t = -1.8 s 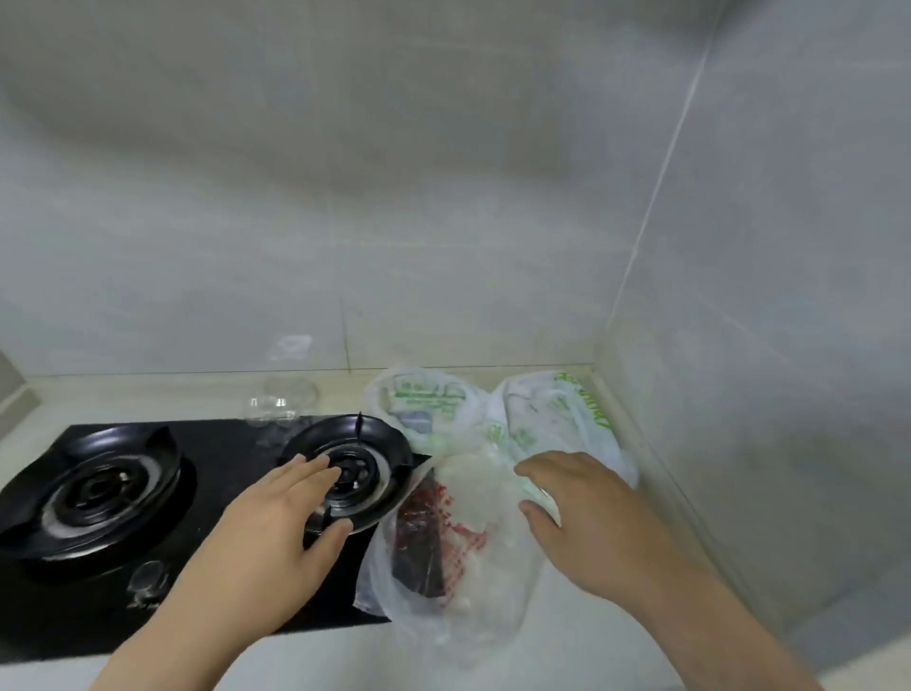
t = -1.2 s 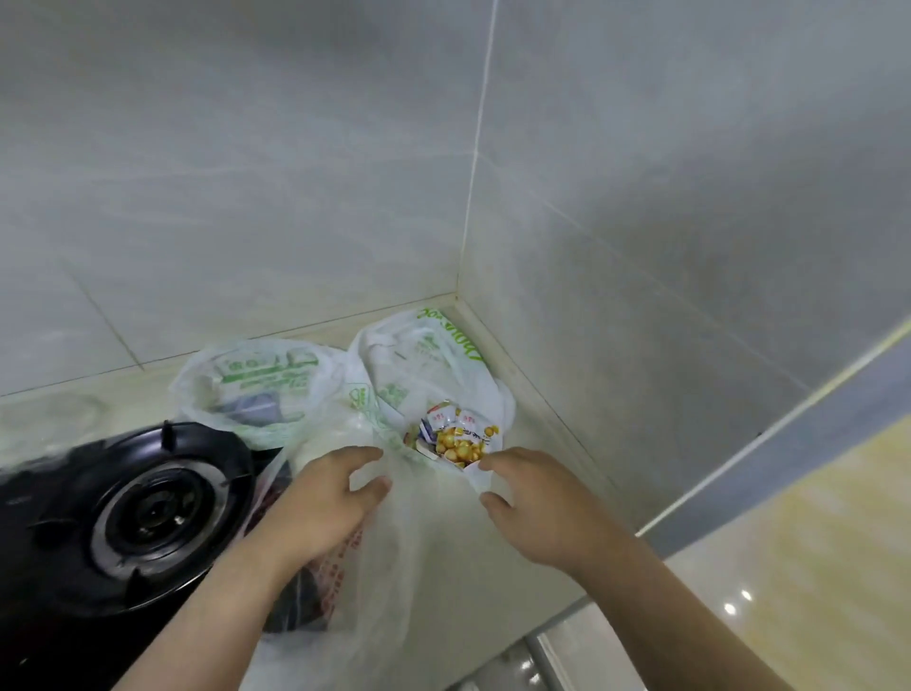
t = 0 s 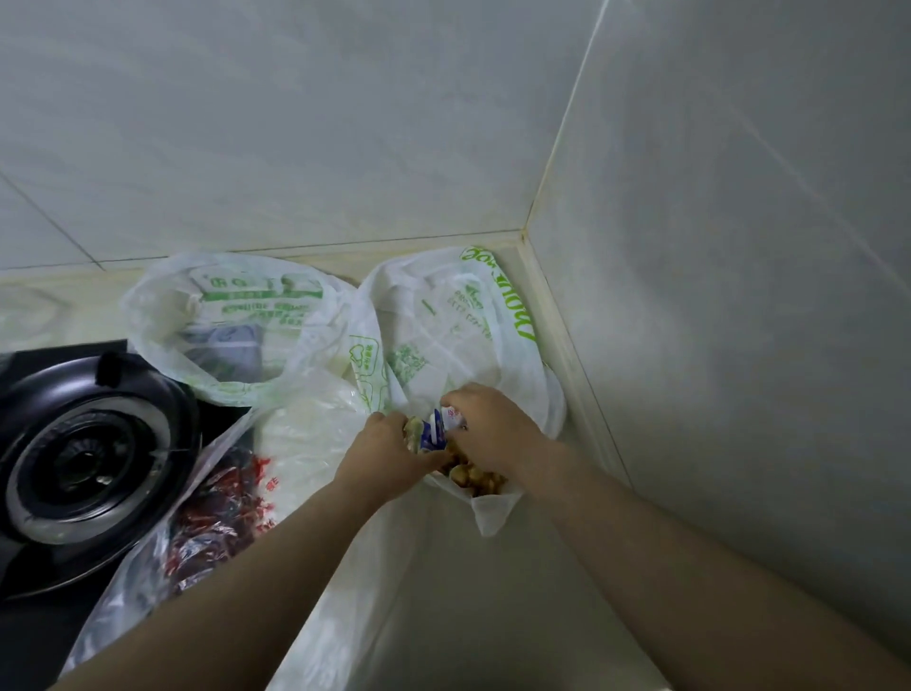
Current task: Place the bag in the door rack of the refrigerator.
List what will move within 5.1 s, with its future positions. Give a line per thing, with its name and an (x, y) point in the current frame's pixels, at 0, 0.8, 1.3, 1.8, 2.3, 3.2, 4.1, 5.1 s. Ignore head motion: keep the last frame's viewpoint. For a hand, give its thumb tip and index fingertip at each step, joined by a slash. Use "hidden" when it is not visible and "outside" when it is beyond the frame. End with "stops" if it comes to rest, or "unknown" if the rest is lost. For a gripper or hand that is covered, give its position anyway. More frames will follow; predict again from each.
small gold and blue butter packs: (421, 435) (401, 428) (399, 418) (397, 424) (383, 424) (321, 430) outside hidden
small gold and blue butter packs: (444, 423) (450, 405) (474, 393) (451, 404) (434, 417) (418, 403) outside hidden
left hand: (448, 456)/(415, 449) (404, 425)/(398, 411) (398, 404)/(403, 412) (397, 412)/(402, 419) (382, 415)/(388, 422) (316, 421)/(327, 411) outside unknown
right hand: (461, 428)/(456, 428) (457, 391)/(450, 388) (483, 377)/(472, 378) (461, 403)/(468, 403) (419, 420)/(431, 383) (409, 411)/(399, 382) outside unknown

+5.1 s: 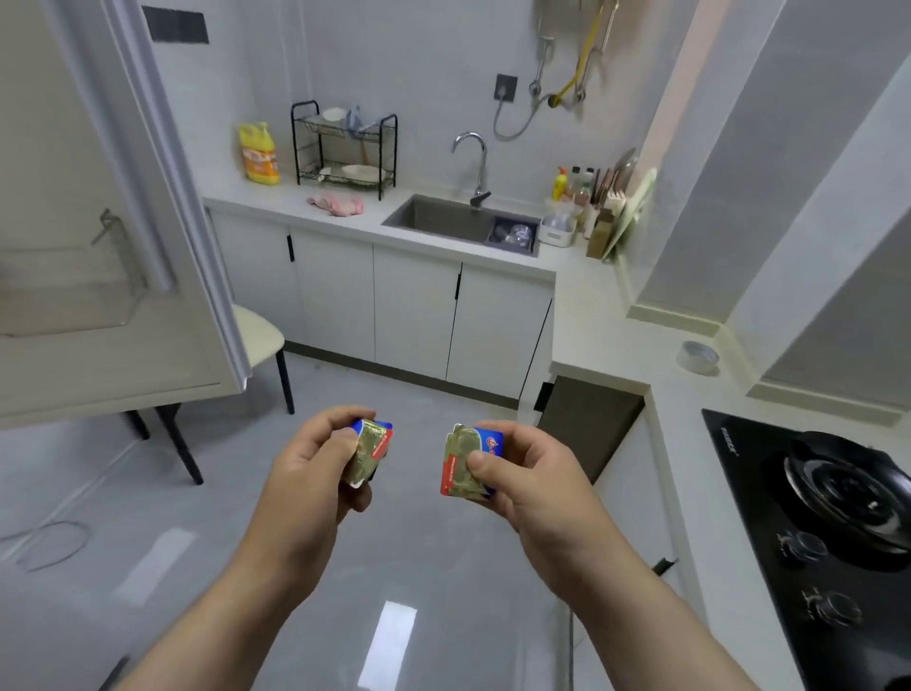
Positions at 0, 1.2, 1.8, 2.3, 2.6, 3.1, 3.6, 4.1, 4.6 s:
small gold and blue butter packs: (369, 452) outside outside outside outside outside outside outside outside
small gold and blue butter packs: (470, 462) (73, 299) outside outside outside outside stops
left hand: (349, 435)/(382, 419) outside outside outside outside outside outside outside outside
right hand: (469, 462)/(464, 438) (78, 301)/(47, 282) outside outside outside outside outside outside outside

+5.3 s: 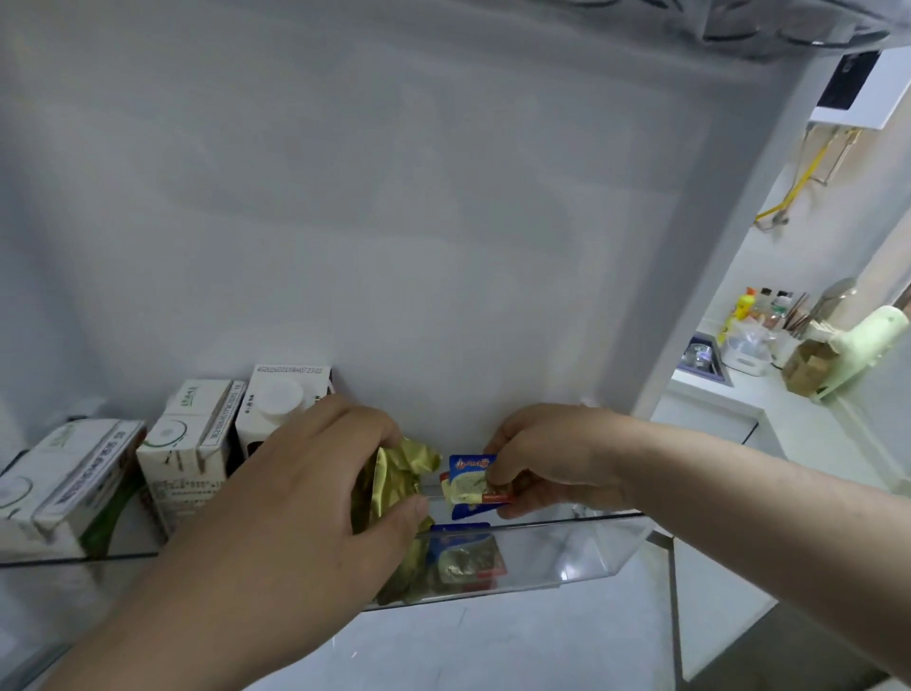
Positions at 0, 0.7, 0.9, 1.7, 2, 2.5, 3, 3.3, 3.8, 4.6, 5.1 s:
small gold and blue butter packs: (474, 483) (457, 490) (457, 490) (457, 490) hidden hidden hidden hidden hidden hidden hidden
left hand: (425, 515)/(408, 454) (429, 521)/(409, 468) (441, 521)/(430, 476) (732, 671)/(694, 581) outside outside unknown
right hand: (493, 482)/(484, 476) (472, 454)/(469, 431) (534, 488)/(529, 484) outside/(843, 633) outside unknown

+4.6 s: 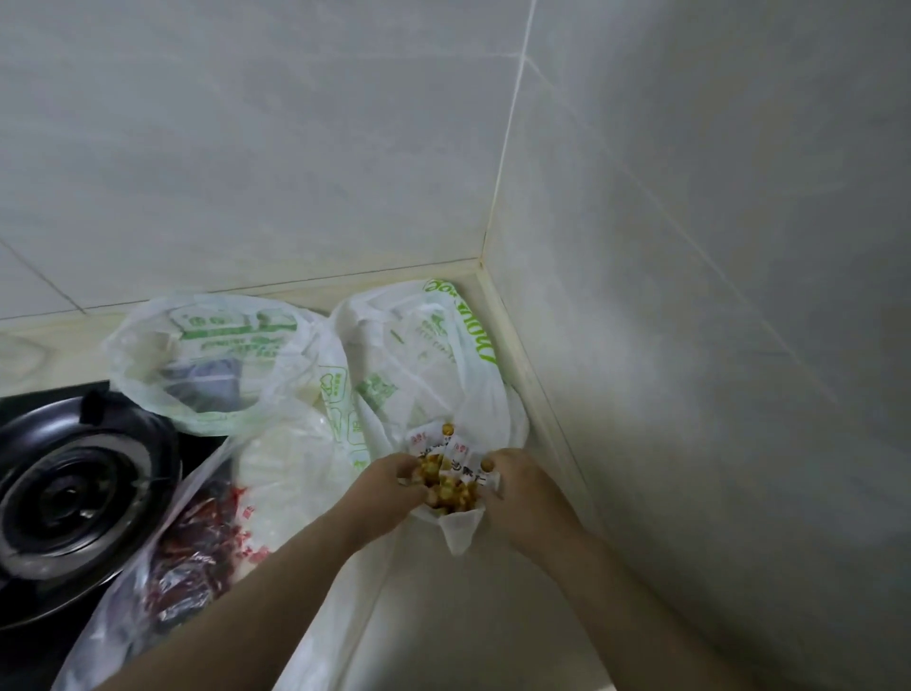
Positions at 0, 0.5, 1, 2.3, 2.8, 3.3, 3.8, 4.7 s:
white and gold chestnut snack pouch: (430, 454) (430, 456) (412, 468) (472, 501) outside hidden hidden hidden
white and gold chestnut snack pouch: (461, 482) (456, 490) (457, 501) (604, 584) outside hidden hidden hidden
left hand: (423, 495)/(434, 478) (432, 484)/(434, 473) (410, 487)/(414, 468) (482, 518)/(503, 507) outside unknown
right hand: (480, 482)/(481, 458) (444, 510)/(475, 467) (466, 502)/(474, 502) (582, 591)/(581, 556) outside unknown

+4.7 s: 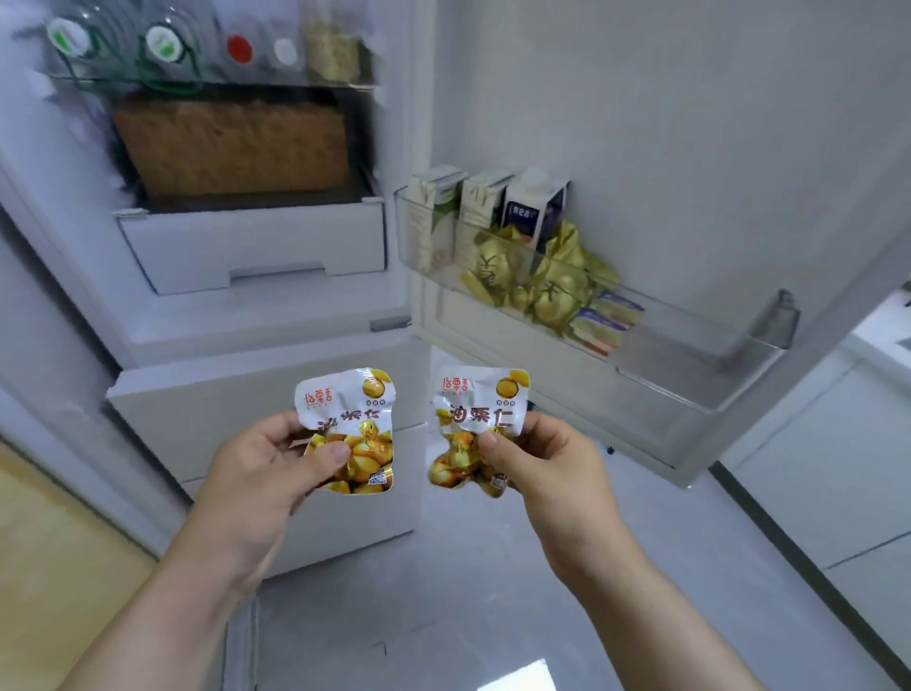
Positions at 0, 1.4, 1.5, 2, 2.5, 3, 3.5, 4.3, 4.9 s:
white and gold chestnut snack pouch: (347, 432) (689, 228) (698, 240) (695, 345) (682, 354) stops
white and gold chestnut snack pouch: (477, 429) (783, 337) (803, 341) (776, 338) (759, 331) (700, 289) (662, 347) (626, 374) (626, 374)
white refrigerator door with clear racks: (641, 128) (641, 128) (641, 128) (641, 128) (641, 128) (641, 128) (641, 128) (641, 128) (746, 8)
left hand: (351, 470)/(352, 420) (690, 238)/(688, 190) (702, 249)/(695, 209) (715, 337)/(711, 303) (708, 261)/(722, 272) (724, 239)/(737, 238) (680, 301)/(688, 305) (762, 296)/(648, 327) (747, 319)/(664, 326)
right hand: (484, 437)/(470, 431) (824, 293)/(826, 283) (848, 297)/(850, 290) (846, 300)/(845, 294) (850, 288)/(840, 285) (800, 290)/(824, 259) (746, 351)/(745, 332) (842, 346)/(855, 312) outside/(897, 245)

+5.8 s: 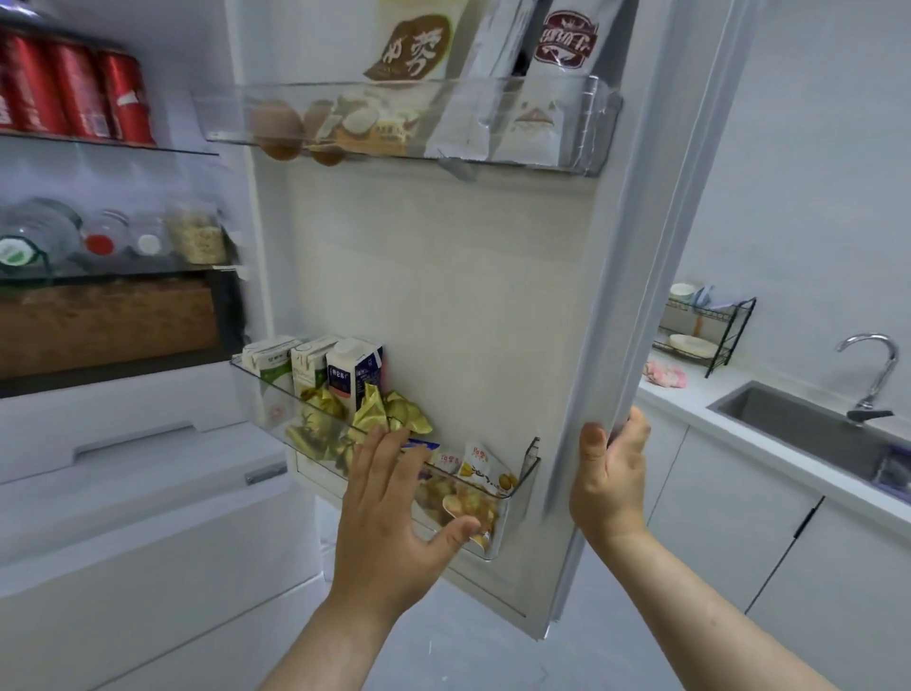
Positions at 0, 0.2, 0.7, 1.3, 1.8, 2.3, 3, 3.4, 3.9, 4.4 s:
white refrigerator door with clear racks: (441, 256) (434, 263) (448, 267) (399, 294) (239, 296) (52, 234) (48, 233) (56, 237) (71, 228) (85, 225)
left hand: (475, 505)/(431, 450) (462, 524)/(416, 464) (408, 516)/(390, 452) (543, 457)/(498, 324) outside unknown
right hand: (594, 421)/(613, 401) (585, 439)/(605, 416) (542, 465)/(583, 435) (548, 486)/(523, 370) (153, 398)/(121, 114) outside outside outside (8, 248)/(0, 175) (2, 244)/outside

